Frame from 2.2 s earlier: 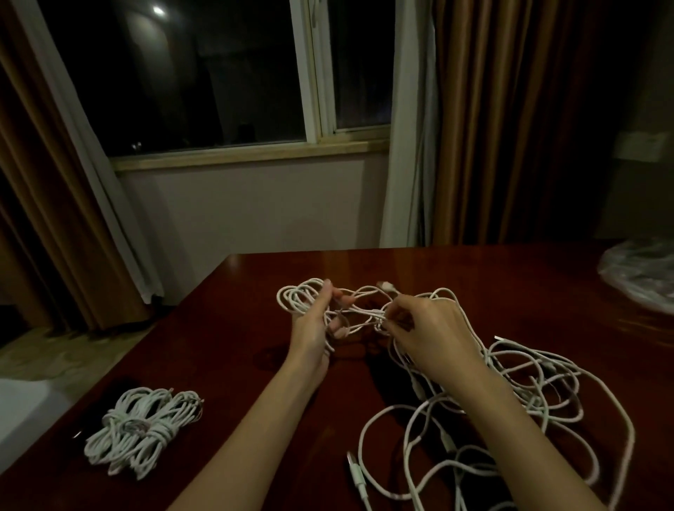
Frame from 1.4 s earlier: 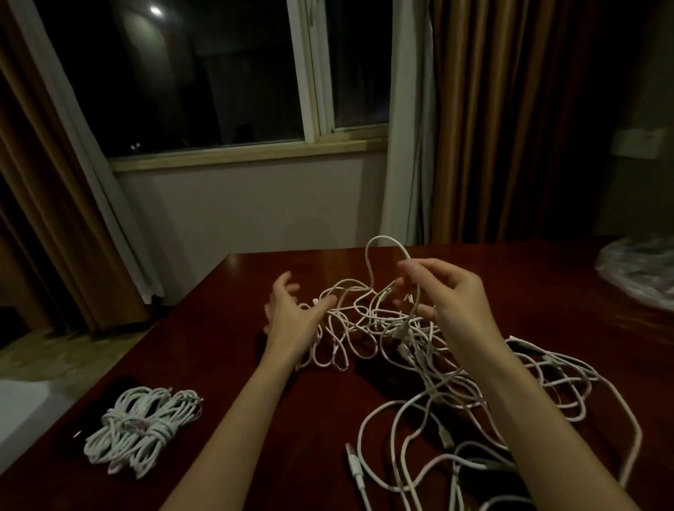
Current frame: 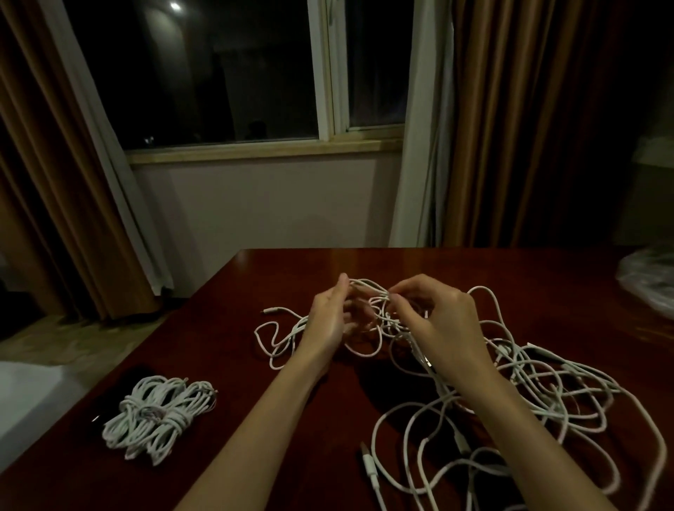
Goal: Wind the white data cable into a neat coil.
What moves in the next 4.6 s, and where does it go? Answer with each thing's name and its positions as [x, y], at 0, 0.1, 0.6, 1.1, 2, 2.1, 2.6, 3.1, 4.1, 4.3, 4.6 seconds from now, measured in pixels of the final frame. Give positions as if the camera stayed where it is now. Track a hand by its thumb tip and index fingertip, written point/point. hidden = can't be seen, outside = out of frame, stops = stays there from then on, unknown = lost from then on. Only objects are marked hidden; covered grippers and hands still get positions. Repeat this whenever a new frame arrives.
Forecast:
white data cable: [335, 321] [335, 320] [316, 321] [342, 333] [344, 329] [340, 325] [349, 326] [331, 324] [358, 336] stops
left hand: [347, 272]/[378, 296] [347, 271]/[384, 275] [312, 271]/[321, 288] [380, 289]/[410, 311] [384, 286]/[357, 319] [367, 276]/[342, 307] [362, 277]/[394, 301] [316, 272]/[331, 291] [388, 287]/[400, 335] [378, 281]/[388, 329] [387, 281]/[392, 348]
right hand: [388, 295]/[386, 290] [386, 301]/[382, 293] [366, 326]/[366, 318] [356, 334]/[366, 312] [397, 294]/[394, 295] [399, 292]/[396, 290] [390, 295]/[387, 290] [368, 324]/[360, 310] [364, 332]/[379, 318] [381, 316]/[383, 307] [379, 303]/[379, 296]

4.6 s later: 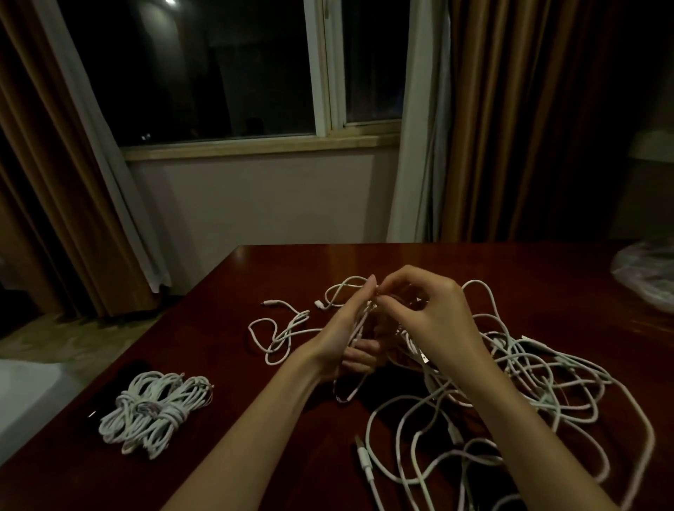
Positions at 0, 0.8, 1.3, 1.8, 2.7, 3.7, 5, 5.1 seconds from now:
white data cable: [354, 329] [353, 319] [346, 315] [323, 313] [310, 309] [357, 320] [362, 315] [363, 314]
left hand: [382, 275]/[387, 341] [369, 276]/[393, 297] [336, 269]/[359, 290] [312, 266]/[324, 287] [300, 259]/[311, 278] [373, 271]/[393, 319] [369, 276]/[401, 297] [362, 273]/[398, 287]
right hand: [373, 297]/[374, 290] [379, 289]/[374, 285] [369, 310]/[362, 299] [360, 331]/[360, 332] [363, 332]/[356, 330] [366, 311]/[365, 306] [381, 306]/[379, 285] [382, 307]/[379, 286]

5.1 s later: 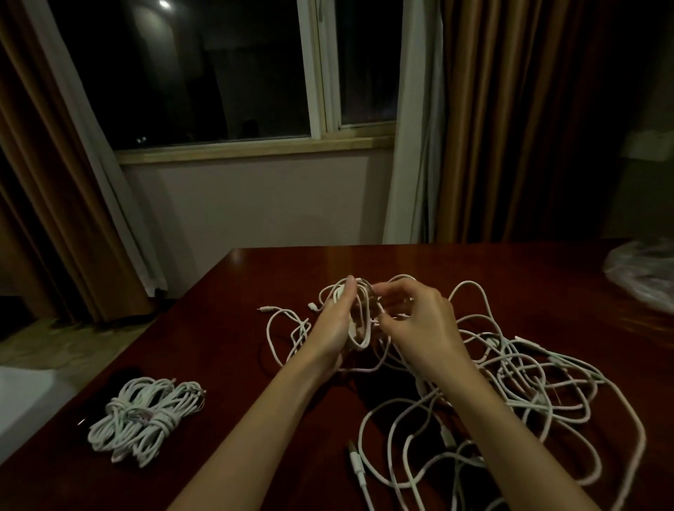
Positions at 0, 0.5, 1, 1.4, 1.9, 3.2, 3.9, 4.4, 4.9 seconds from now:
white data cable: [356, 316] [326, 310] [307, 306] [334, 310] [350, 325] [358, 314] [343, 309] [335, 307] [305, 302]
left hand: [354, 276]/[391, 289] [308, 268]/[324, 287] [298, 264]/[312, 287] [340, 268]/[350, 300] [370, 281]/[388, 336] [369, 276]/[391, 313] [341, 272]/[375, 279] [334, 272]/[350, 285] [309, 269]/[314, 281]
right hand: [375, 310]/[372, 288] [356, 333]/[349, 320] [344, 321]/[347, 320] [329, 346]/[323, 332] [347, 326]/[350, 321] [384, 280]/[382, 286] [371, 296]/[364, 285] [362, 313]/[360, 304] [348, 337]/[342, 334]

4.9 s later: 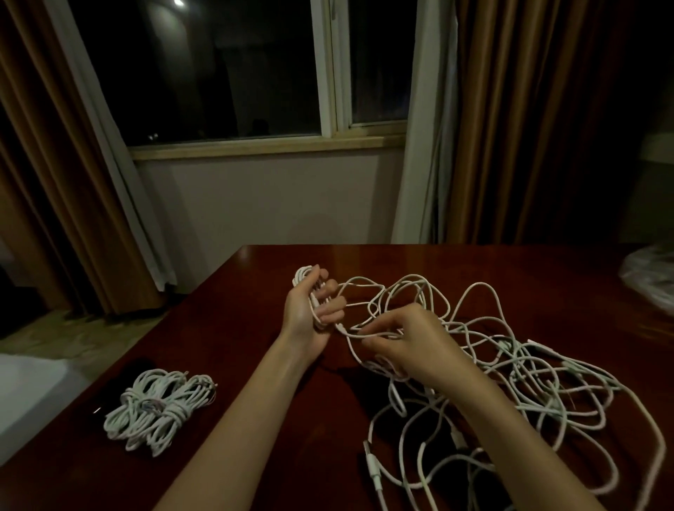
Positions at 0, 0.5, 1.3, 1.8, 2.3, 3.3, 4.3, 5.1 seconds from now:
white data cable: [316, 299] [366, 321] [361, 318] [347, 303] [330, 290] [358, 308] [364, 297] [366, 308]
left hand: [320, 267]/[326, 279] [380, 278]/[402, 318] [392, 308]/[378, 332] [356, 265]/[368, 305] [326, 250]/[342, 283] [363, 264]/[393, 315] [396, 286]/[411, 288] [385, 266]/[390, 272]
right hand: [359, 335]/[353, 332] [354, 327]/[366, 319] [379, 291]/[382, 289] [382, 302]/[369, 296] [394, 296]/[391, 276] [392, 273]/[389, 278] [375, 293]/[358, 281] [360, 319]/[370, 302]

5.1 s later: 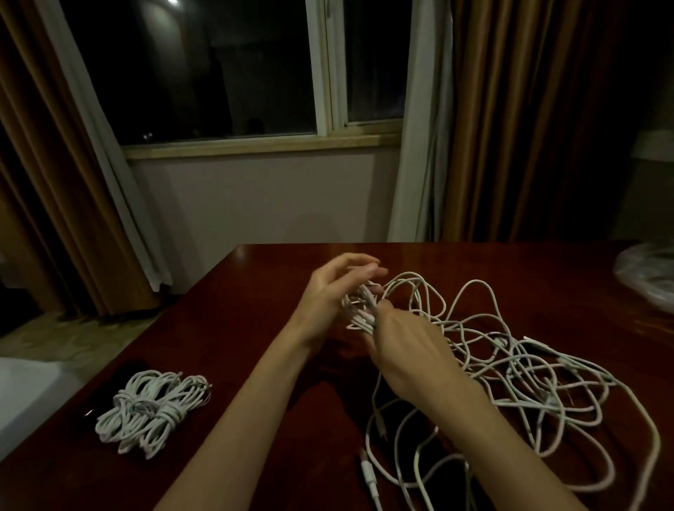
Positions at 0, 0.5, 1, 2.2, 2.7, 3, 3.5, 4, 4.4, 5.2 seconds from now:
white data cable: [362, 307] [340, 297] [332, 303] [355, 299] [345, 311] [342, 312] [355, 325] [347, 306] [337, 311] [349, 323]
left hand: [381, 264]/[386, 270] [336, 260]/[341, 302] [323, 263]/[323, 301] [341, 271]/[358, 298] [330, 274]/[330, 313] [348, 287]/[346, 314] [357, 285]/[368, 315] [341, 278]/[349, 307] [322, 279]/[321, 318] [355, 298]/[352, 319]
right hand: [356, 318]/[367, 300] [379, 289]/[365, 283] [328, 325]/[343, 346] [360, 294]/[343, 298] [338, 330]/[342, 348] [337, 326]/[337, 327] [342, 311]/[359, 322] [358, 301]/[347, 309] [336, 329]/[333, 337] [343, 304]/[350, 302]

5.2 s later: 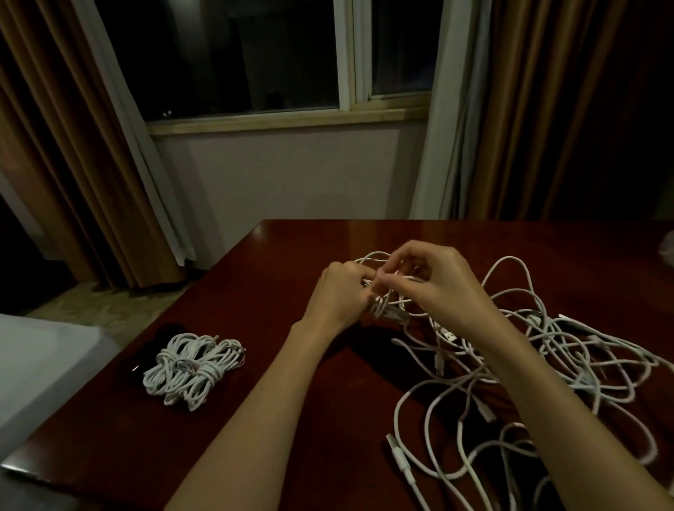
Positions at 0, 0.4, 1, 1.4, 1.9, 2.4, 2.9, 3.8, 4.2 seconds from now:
white data cable: [379, 295] [385, 279] [372, 289] [385, 293] [396, 273] [392, 268] [392, 270] [411, 280] [399, 273]
left hand: [384, 271]/[380, 292] [382, 244]/[390, 281] [370, 264]/[382, 290] [381, 250]/[393, 284] [394, 241]/[395, 264] [393, 254]/[399, 261] [397, 255]/[404, 255] [413, 269]/[423, 260] [409, 264]/[413, 253]
right hand: [376, 275]/[383, 273] [395, 269]/[392, 276] [366, 270]/[373, 296] [381, 263]/[383, 284] [382, 269]/[396, 265] [386, 278]/[391, 261] [416, 255]/[411, 251] [408, 266]/[413, 275] [423, 241]/[420, 259]

